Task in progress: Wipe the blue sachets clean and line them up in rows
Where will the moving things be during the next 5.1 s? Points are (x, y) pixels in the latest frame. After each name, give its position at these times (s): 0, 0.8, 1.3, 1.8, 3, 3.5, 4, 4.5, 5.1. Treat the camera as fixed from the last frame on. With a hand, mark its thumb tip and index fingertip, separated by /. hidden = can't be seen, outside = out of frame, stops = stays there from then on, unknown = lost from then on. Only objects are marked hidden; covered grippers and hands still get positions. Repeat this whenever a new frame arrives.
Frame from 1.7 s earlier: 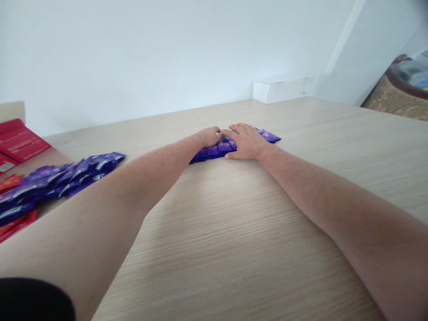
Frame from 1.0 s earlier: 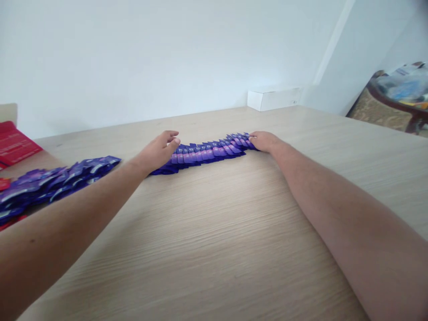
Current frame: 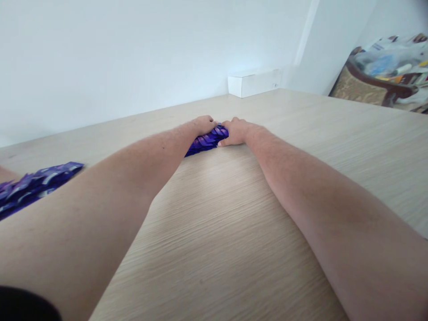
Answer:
long row of overlapping blue sachets: (199, 144) (203, 144) (177, 149) (171, 152) (165, 153) (162, 157) stops
left hand: (218, 123)/(214, 123) (221, 123)/(213, 127) (150, 107)/(148, 103) (62, 213)/(76, 196) (106, 185)/(106, 176) (94, 194)/(93, 182) (0, 201)/(8, 185) (85, 172)/(88, 166) (62, 210)/(75, 199)
right hand: (218, 147)/(221, 125) (220, 147)/(221, 125) (217, 150)/(222, 126) (219, 142)/(221, 121) (136, 254)/(133, 212) (153, 243)/(147, 212) (154, 239)/(154, 213) (160, 231)/(158, 207) (154, 230)/(156, 205)

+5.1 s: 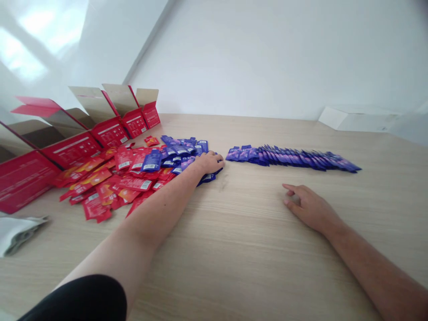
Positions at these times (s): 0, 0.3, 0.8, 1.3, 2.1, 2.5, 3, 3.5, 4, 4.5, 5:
blue sachet: hidden hidden hidden hidden hidden (280, 241) (281, 257) (285, 255) (282, 252) (278, 252) (276, 242)
blue sachet: hidden hidden hidden hidden hidden (286, 224) (305, 237) (309, 240) (298, 228) (315, 253) (296, 249)
blue sachet: hidden hidden hidden hidden hidden hidden (314, 211) (341, 227) (358, 239) stops
blue sachet: hidden hidden (229, 255) (226, 258) (226, 269) (225, 262) (225, 263) hidden hidden hidden hidden
left hand: (224, 164)/(223, 160) (235, 189)/(234, 184) (266, 243)/(268, 228) (236, 236)/(239, 207) (246, 253)/(242, 209) (230, 235)/(238, 211) (238, 252)/(238, 215) (286, 306)/(297, 271) (285, 296)/(298, 272) (278, 293)/(285, 262) (283, 278)/(284, 256)
right hand: (287, 200)/(284, 186) (288, 200)/(284, 185) (287, 205)/(283, 188) (283, 227)/(280, 207) (245, 234)/(252, 196) (289, 221)/(287, 191) (313, 218)/(312, 195) (349, 247)/(339, 230) (313, 247)/(297, 222) (326, 258)/(317, 238) (305, 255)/(299, 238)

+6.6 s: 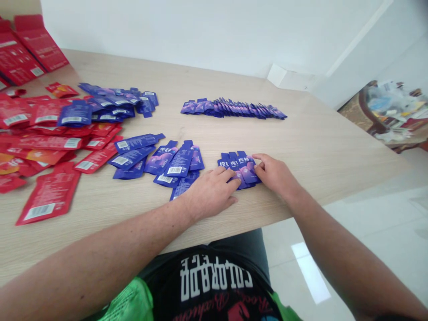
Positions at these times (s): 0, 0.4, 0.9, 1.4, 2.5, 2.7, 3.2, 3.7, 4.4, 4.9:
blue sachet: hidden hidden hidden hidden (193, 145) (202, 144) (266, 156) (260, 167) stops
blue sachet: (181, 160) (181, 160) (181, 160) (181, 160) (180, 155) (180, 150) (211, 160) (210, 175) (212, 176) (202, 179)
left hand: (234, 199)/(240, 184) (241, 205)/(244, 185) unknown
right hand: (255, 167)/(250, 157) (270, 178)/(279, 185) outside/(312, 316) (291, 233)/(256, 206) (192, 150)/(189, 134) (205, 143)/(200, 125) (273, 155)/(268, 141) (267, 168)/(257, 160) (271, 172)/(259, 160) (271, 178)/(262, 162)

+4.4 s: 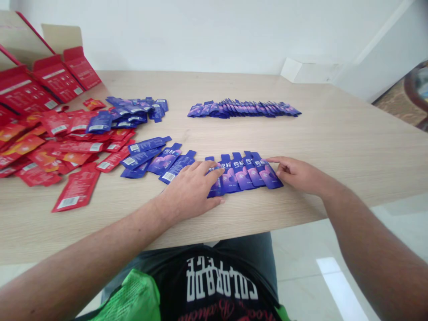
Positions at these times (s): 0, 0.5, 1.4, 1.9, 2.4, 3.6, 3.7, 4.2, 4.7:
blue sachet: (229, 175) (229, 175) (235, 158) (232, 153) (217, 152) stops
blue sachet: (241, 173) (241, 173) (242, 158) (241, 153) (222, 151) stops
blue sachet: (254, 171) (254, 171) (250, 158) (251, 152) (237, 151) stops
blue sachet: (267, 172) (267, 172) hidden hidden (263, 153) stops
blue sachet: (213, 177) (204, 179) (228, 154) (225, 156) (211, 154) stops
blue sachet: (182, 192) (182, 192) (182, 192) (182, 192) (188, 163) (207, 154) (208, 154) (217, 159) hidden
left hand: (221, 199)/(225, 171) (209, 201)/(214, 176) (244, 177)/(238, 150) (235, 172)/(233, 140) (190, 189)/(190, 184) (201, 162)/(203, 159) (201, 163)/(204, 160) (209, 158)/(214, 150) (136, 158)/(138, 153)
right hand: (278, 173)/(265, 160) (278, 180)/(268, 163) (242, 177)/(240, 153) (249, 173)/(248, 144) (219, 198)/(213, 172) (243, 197)/(241, 172) (246, 196)/(245, 172) (283, 166)/(290, 145) (268, 176)/(269, 158)

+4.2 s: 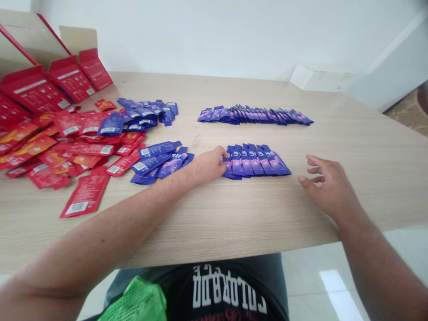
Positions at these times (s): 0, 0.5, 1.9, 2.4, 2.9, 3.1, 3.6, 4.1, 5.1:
blue sachet: (181, 174) (181, 174) (213, 164) stops
blue sachet: (173, 163) (173, 163) (173, 163) (180, 157) (183, 162) (195, 170) (209, 161) (212, 164) (210, 165)
blue sachet: (159, 149) (159, 149) (159, 149) (159, 149) (159, 149) (159, 149) (159, 149) (159, 149) (180, 149)
left hand: (222, 166)/(226, 158) (149, 163)/(151, 158) (208, 167)/(204, 178) (179, 163)/(180, 165) (180, 172)/(176, 166) (196, 183)/(194, 167) (210, 174)/(210, 159) (204, 171)/(205, 157) (171, 143)/(171, 148)
right hand: (300, 179)/(308, 156) (285, 189)/(286, 169) (295, 186)/(297, 166) (301, 192)/(304, 176) stops

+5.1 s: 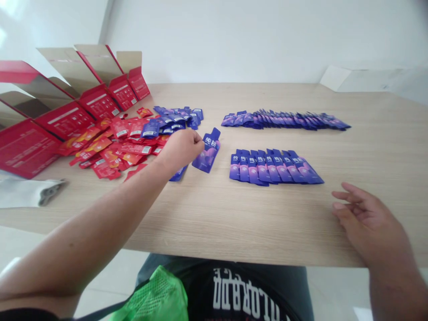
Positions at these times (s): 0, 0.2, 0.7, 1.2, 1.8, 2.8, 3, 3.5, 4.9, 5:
blue sachet: (263, 168) (263, 168) (263, 168) (263, 168) (263, 168) (263, 168) (263, 168) (263, 168) (263, 168) (276, 167)
blue sachet: (274, 168) (274, 168) (274, 168) (274, 168) (274, 168) (274, 168) (274, 168) (274, 168) (274, 168) (285, 167)
blue sachet: (284, 168) (284, 168) (284, 168) (284, 168) (284, 168) (284, 168) (284, 168) (284, 168) (284, 168) (297, 166)
blue sachet: (253, 168) (253, 168) (253, 168) (253, 168) (253, 168) (253, 168) (253, 168) (253, 168) (253, 168) (266, 166)
blue sachet: (244, 167) (244, 167) (244, 167) (244, 167) (244, 167) (244, 167) (244, 167) (244, 167) (244, 167) (257, 166)
blue sachet: (235, 167) (235, 167) (235, 167) (235, 167) (235, 167) (235, 167) (235, 167) (235, 167) (235, 167) (246, 166)
blue sachet: (207, 151) (214, 166) (228, 166) (229, 167) (229, 167) (229, 167) (229, 167) (229, 167) (229, 167) (238, 166)
blue sachet: (177, 160) (177, 160) (177, 160) (180, 157) (199, 149) (219, 167) (219, 167) (219, 167) (227, 166) (228, 167)
blue sachet: (179, 174) (179, 174) (179, 174) (179, 174) (179, 174) (179, 174) (179, 174) (199, 168) (227, 165) (228, 165)
left hand: (199, 144)/(198, 149) (209, 160)/(208, 166) (226, 163)/(225, 168) (187, 152)/(182, 150) (195, 145)/(192, 149) unknown
right hand: (332, 204)/(341, 185) (333, 204)/(341, 185) (332, 204)/(340, 185) (331, 206)/(338, 185) (331, 205)/(339, 184) (330, 205)/(339, 185) (330, 206)/(338, 185) (330, 204)/(338, 184) (300, 194)/(304, 160) (293, 191)/(295, 158)

